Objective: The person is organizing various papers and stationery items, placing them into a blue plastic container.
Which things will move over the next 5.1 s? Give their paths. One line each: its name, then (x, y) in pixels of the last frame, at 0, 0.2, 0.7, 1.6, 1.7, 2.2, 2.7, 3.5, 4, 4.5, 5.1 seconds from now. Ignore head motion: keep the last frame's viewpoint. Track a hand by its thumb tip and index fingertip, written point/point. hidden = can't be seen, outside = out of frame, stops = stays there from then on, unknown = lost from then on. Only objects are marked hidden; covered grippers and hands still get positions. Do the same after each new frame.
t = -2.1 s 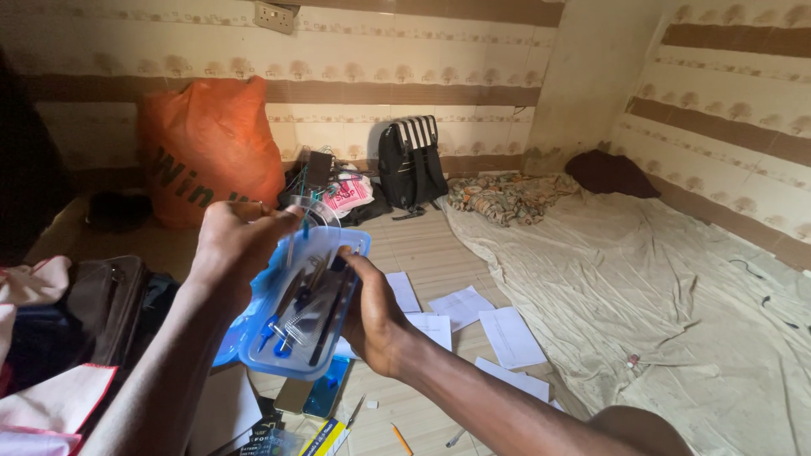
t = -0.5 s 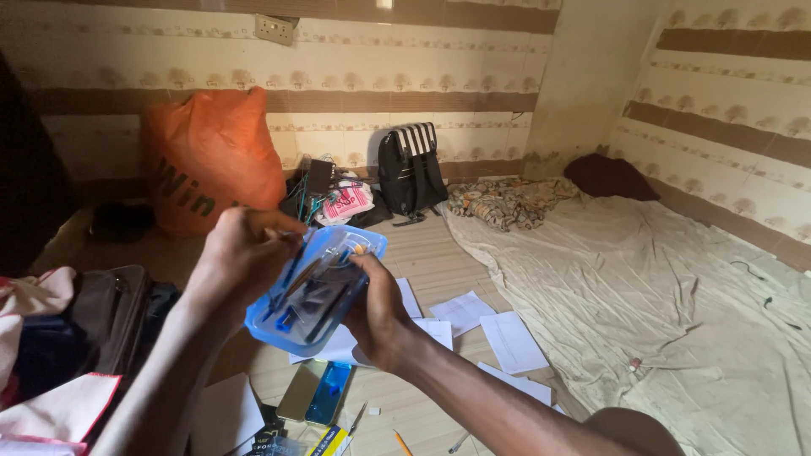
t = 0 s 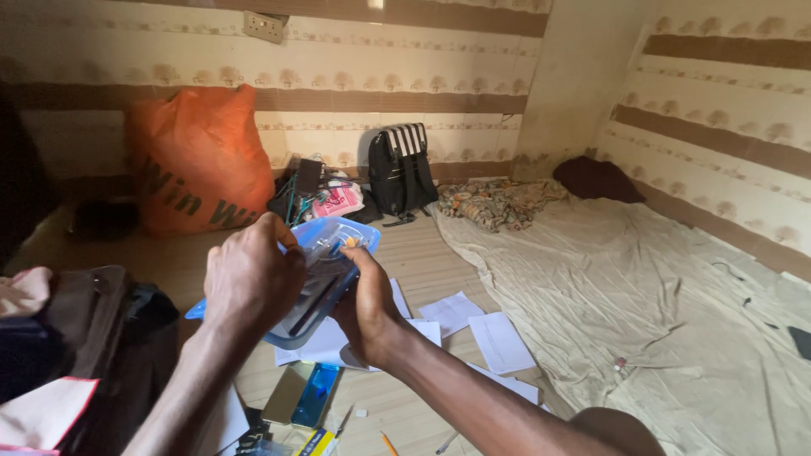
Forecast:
blue plastic geometry case: (317, 281) (319, 279) (330, 275) (333, 265) (333, 264) (341, 260) (336, 266) (338, 293) (331, 297) (313, 314) (312, 317)
clear plastic protractor: (322, 255) (325, 253) (335, 248) (334, 244) (334, 243) (338, 246) (339, 247) (336, 272) (333, 279) (286, 243) (314, 289)
left hand: (292, 252)/(286, 248) (300, 254)/(291, 250) (329, 253)/(297, 256) (352, 261)/(325, 237) (337, 254)/(316, 237) (332, 269)/(329, 240) (328, 251)/(307, 253) (317, 274)/(299, 276) (308, 279)/(290, 285) (286, 242)/(285, 244) (318, 282)/(313, 270)
right hand: (346, 248)/(322, 254) (349, 245)/(322, 254) (355, 243)/(332, 250) (362, 236)/(345, 250) (364, 233)/(347, 243) (370, 233)/(349, 243) (368, 237)/(342, 242) (370, 257)/(338, 269) (370, 257)/(338, 270) (362, 266)/(329, 283) (359, 268)/(322, 289)

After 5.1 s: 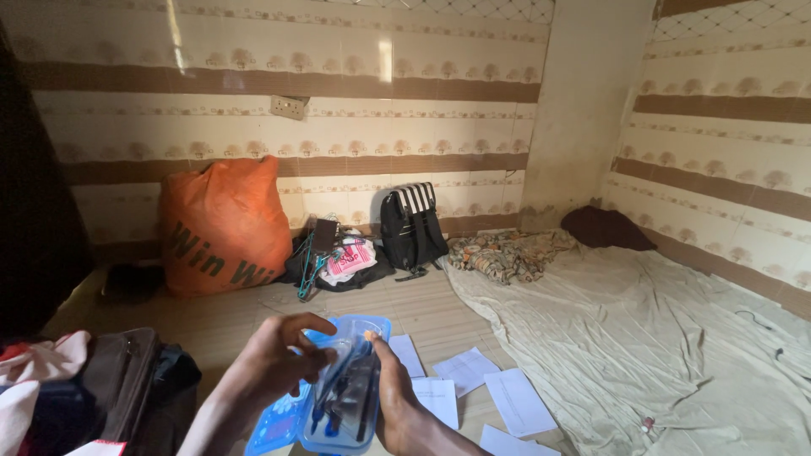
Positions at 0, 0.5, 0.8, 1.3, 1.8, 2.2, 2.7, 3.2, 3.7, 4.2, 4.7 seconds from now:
blue plastic geometry case: (333, 386) (350, 364) (354, 360) (354, 354) (356, 350) (357, 351) (356, 351) (364, 345) (369, 338) (372, 333) (376, 329)
clear plastic protractor: (336, 360) (360, 342) (364, 332) (363, 331) (363, 323) (362, 327) (360, 329) (370, 330) (370, 325) (374, 325) (380, 322)
left hand: (340, 353)/(335, 340) (348, 359)/(340, 348) (348, 349)/(346, 334) (350, 349)/(349, 344) (345, 345)/(349, 341) (347, 338)/(348, 331) (333, 347)/(340, 343) (354, 348)/(356, 333) (357, 348)/(360, 338) (375, 349)/(369, 326) (391, 360)/(379, 322)
right hand: (378, 336)/(343, 357) (395, 312)/(347, 333) (397, 310)/(349, 328) (397, 305)/(347, 324) (398, 302)/(353, 321) (393, 303)/(352, 327) (388, 306)/(352, 328) (393, 305)/(360, 324) (391, 308)/(370, 319) (393, 301)/(371, 313) (404, 295)/(378, 308)

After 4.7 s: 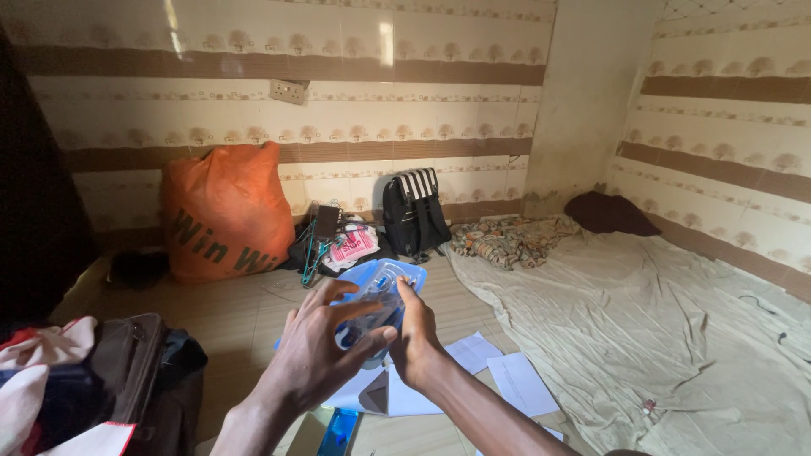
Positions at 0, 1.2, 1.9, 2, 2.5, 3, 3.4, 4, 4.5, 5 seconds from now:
blue plastic geometry case: (375, 310) (379, 309) (374, 310) (374, 310) (374, 311) (372, 307) (378, 310) (413, 318) (408, 338) (394, 359)
left hand: (390, 339)/(379, 303) (369, 315)/(356, 308) (363, 308)/(352, 307) (361, 307)/(352, 302) (335, 304)/(326, 308) (321, 314)/(303, 315) (330, 322)/(329, 335) (363, 332)/(365, 343) (362, 353)/(366, 363) (354, 376)/(359, 384)
right hand: (404, 276)/(377, 290) (415, 272)/(375, 287) (417, 274)/(380, 285) (417, 272)/(381, 282) (422, 272)/(384, 285) (408, 277)/(384, 287) (415, 286)/(398, 291) (448, 294)/(430, 303) (446, 319)/(438, 322) (430, 341)/(459, 318)

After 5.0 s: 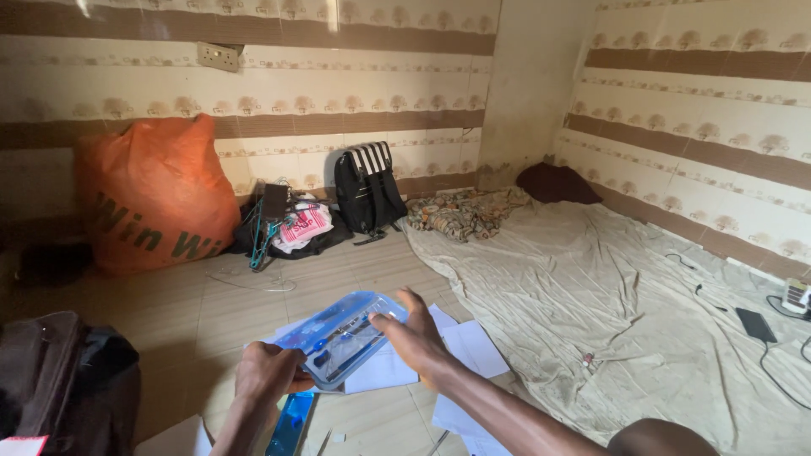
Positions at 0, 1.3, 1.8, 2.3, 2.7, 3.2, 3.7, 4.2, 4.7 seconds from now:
blue plastic geometry case: (340, 338) (364, 405) (370, 436) (377, 444) (380, 439) (385, 447) stops
left hand: (298, 358)/(304, 366) (338, 413)/(339, 417) (344, 433)/(342, 436) (348, 444)/(343, 443) (348, 448)/(346, 451) (294, 378)/(291, 375) (260, 401)/(263, 398) outside/(290, 433) outside/(288, 436)
right hand: (373, 317)/(404, 292) (367, 397)/(380, 357) (354, 402)/(370, 375) (355, 395)/(366, 373) (347, 404)/(358, 381) (290, 385)/(301, 364) (272, 403)/(265, 396) (297, 439)/(290, 431) (305, 444)/(293, 431)

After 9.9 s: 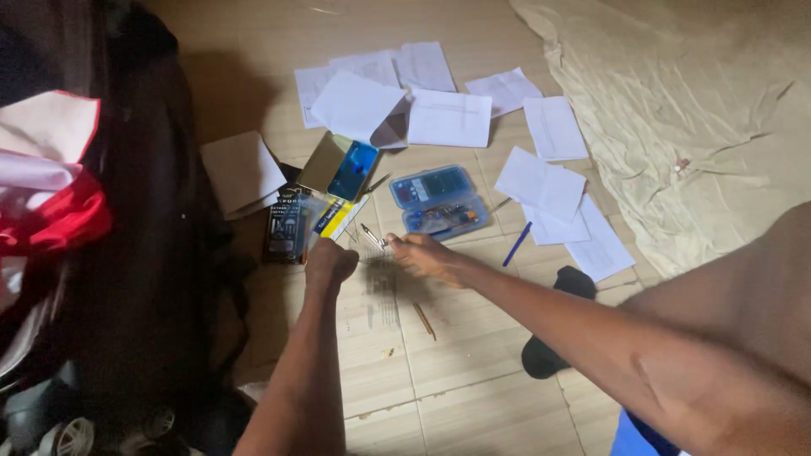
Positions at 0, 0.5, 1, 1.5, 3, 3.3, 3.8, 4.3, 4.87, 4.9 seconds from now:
clear plastic lettering stencil: (380, 301) (380, 301) (378, 305) (400, 300) (417, 295) (415, 299) (404, 270) (268, 72) (253, 33) (252, 25)
left hand: (346, 256)/(334, 253) (376, 268)/(352, 270) (376, 270)/(368, 279) (377, 271)/(372, 276) (404, 263)/(392, 269) (397, 266)/(394, 278) (393, 231)/(393, 236) (232, 1)/(234, 35) outside outside
right hand: (389, 239)/(393, 249) (387, 243)/(395, 258) (382, 251)/(394, 262) (384, 240)/(391, 254) (416, 247)/(429, 260) (417, 240)/(420, 256) (404, 226)/(408, 235) (288, 39)/(276, 52) outside/(264, 16) outside/(269, 21)

